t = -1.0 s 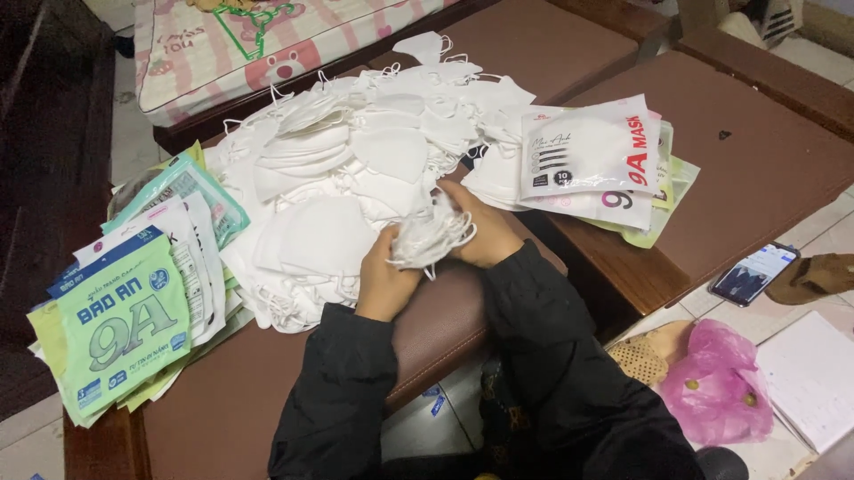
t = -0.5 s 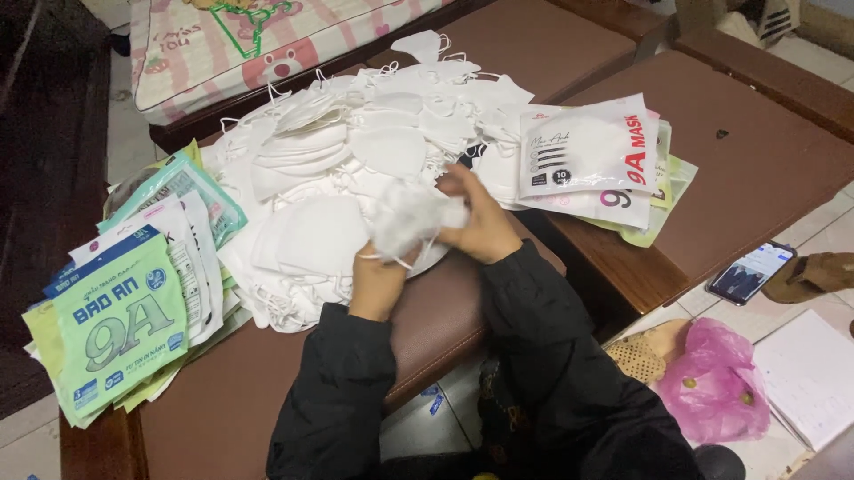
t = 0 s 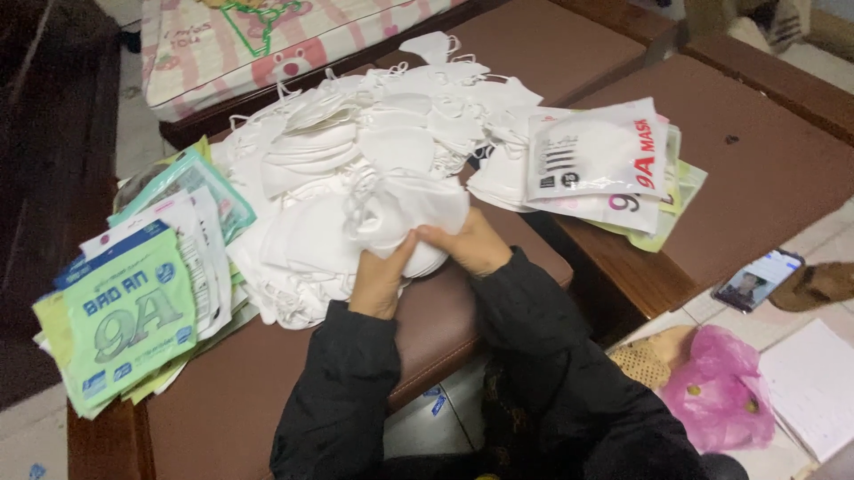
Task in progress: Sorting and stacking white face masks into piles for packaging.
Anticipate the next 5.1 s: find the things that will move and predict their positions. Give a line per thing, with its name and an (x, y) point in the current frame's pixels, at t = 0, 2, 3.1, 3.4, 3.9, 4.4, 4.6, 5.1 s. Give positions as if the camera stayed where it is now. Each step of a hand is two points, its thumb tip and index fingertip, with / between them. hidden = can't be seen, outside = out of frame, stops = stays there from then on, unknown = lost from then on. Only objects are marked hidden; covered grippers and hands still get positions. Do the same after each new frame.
stack of white face masks: (407, 213) (466, 204) (547, 195) (547, 196) (551, 201) (457, 265) (457, 260) (478, 268)
green Bao An 9A mask bag: (128, 317) hidden (450, 243) (422, 245) (447, 242) (447, 235) (441, 247) (477, 243)
left hand: (422, 223)/(396, 215) (259, 325)/(248, 312) (489, 277)/(442, 241) (444, 271)/(434, 273) (456, 288)/(452, 268) (452, 267)/(448, 254) (439, 256)/(432, 244) (459, 259)/(462, 243)
right hand: (405, 229)/(415, 207) (483, 208)/(501, 182) (563, 206)/(583, 180) (564, 207)/(585, 181) (568, 195)/(577, 178) (475, 261)/(468, 239) (477, 258)/(468, 236) (486, 259)/(472, 241)

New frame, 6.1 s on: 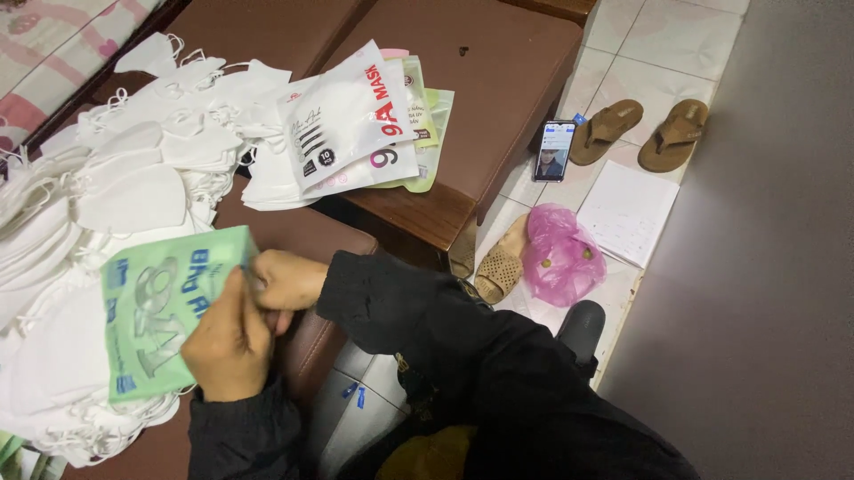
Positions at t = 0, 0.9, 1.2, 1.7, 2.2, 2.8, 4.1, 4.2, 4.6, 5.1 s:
green Bao An 9A mask bag: (176, 309) (203, 311) (207, 309) (210, 299) (173, 328) (183, 323) (163, 307) (157, 303) (242, 131) (310, 114)
left hand: (242, 291)/(236, 274) (242, 359)/(233, 301) (250, 356)/(253, 303) (220, 355)/(230, 313) (144, 360)/(118, 348) (162, 350)/(123, 330) (123, 348)/(85, 316) (97, 360)/(86, 313) (112, 348)/(125, 336) (83, 322)/(87, 314)
right hand: (234, 302)/(244, 309) (313, 298)/(309, 296) (248, 286)/(243, 280) (226, 270)/(219, 257) (221, 285)/(215, 265) (222, 268)/(212, 262) (221, 315)/(212, 294) (219, 307)/(211, 288) (275, 146)/(279, 130) (262, 166)/(267, 120)

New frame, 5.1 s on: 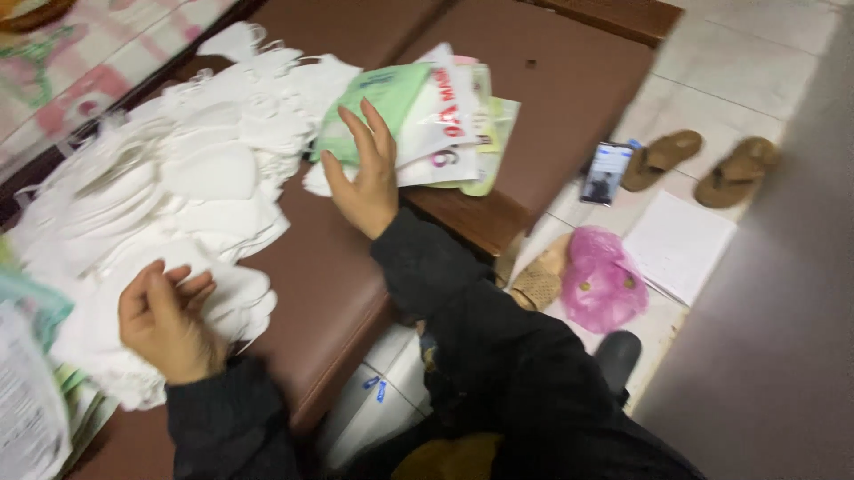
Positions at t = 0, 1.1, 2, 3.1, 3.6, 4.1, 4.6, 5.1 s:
stack of white face masks: (187, 287) (187, 287) (123, 269) outside outside outside outside outside
left hand: (155, 274)/(159, 267) (50, 324)/(81, 321) (69, 309)/(73, 293) (21, 326)/outside (37, 315)/outside (2, 319)/(5, 326) outside outside
right hand: (328, 154)/(339, 112) (153, 252)/(148, 249) (80, 258)/(65, 233) (103, 276)/(101, 252) (86, 269)/(97, 259) (108, 217)/(113, 209) (117, 204)/(112, 190) (76, 284)/(68, 256)

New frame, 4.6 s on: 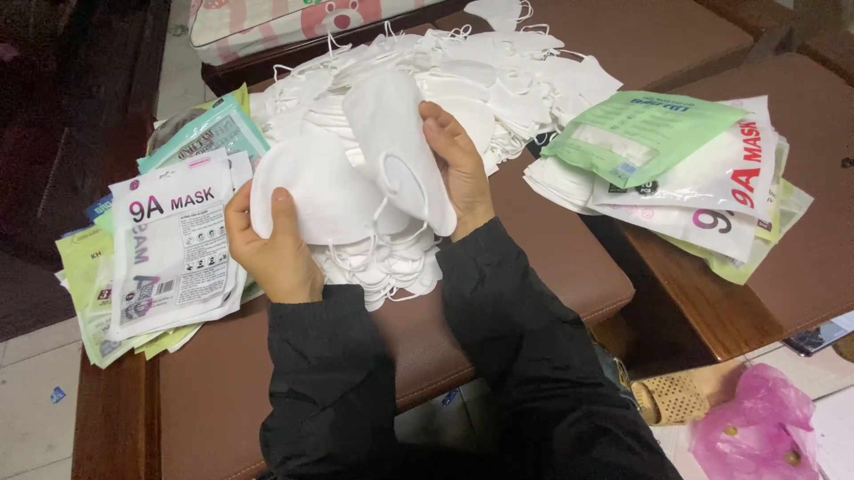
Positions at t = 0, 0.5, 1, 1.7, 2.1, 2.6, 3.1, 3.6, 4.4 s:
stack of white face masks: (327, 184) (335, 194) (344, 190) (248, 206) (258, 207) (263, 206) (266, 209) (277, 194) (293, 189)
left hand: (278, 190)/(256, 184) (272, 184)/(289, 177) (336, 189)/(308, 161) (215, 208)/(201, 192) (220, 204)/(211, 191) (222, 205)/(213, 190) (227, 206)/(216, 191) (230, 206)/(216, 197) (249, 202)/(238, 193)
right hand: (426, 120)/(424, 105) (353, 174)/(353, 146) (356, 170)/(358, 143) (360, 183)/(375, 153) (376, 185)/(390, 184) (377, 187)/(390, 187) (386, 204)/(394, 179) (400, 163)/(402, 158) (383, 213)/(382, 188)

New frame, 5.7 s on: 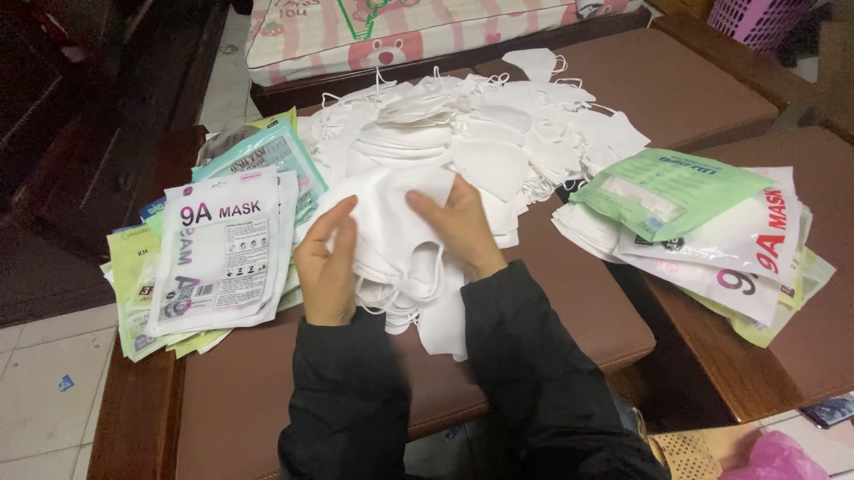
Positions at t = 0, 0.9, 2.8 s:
stack of white face masks: (387, 227) (288, 223) (345, 250)
left hand: (351, 217)/(352, 200) (253, 237)/(242, 218) (329, 233)/(303, 231)
right hand: (400, 195)/(414, 175) (396, 233)/(413, 195) (409, 195)/(419, 179)

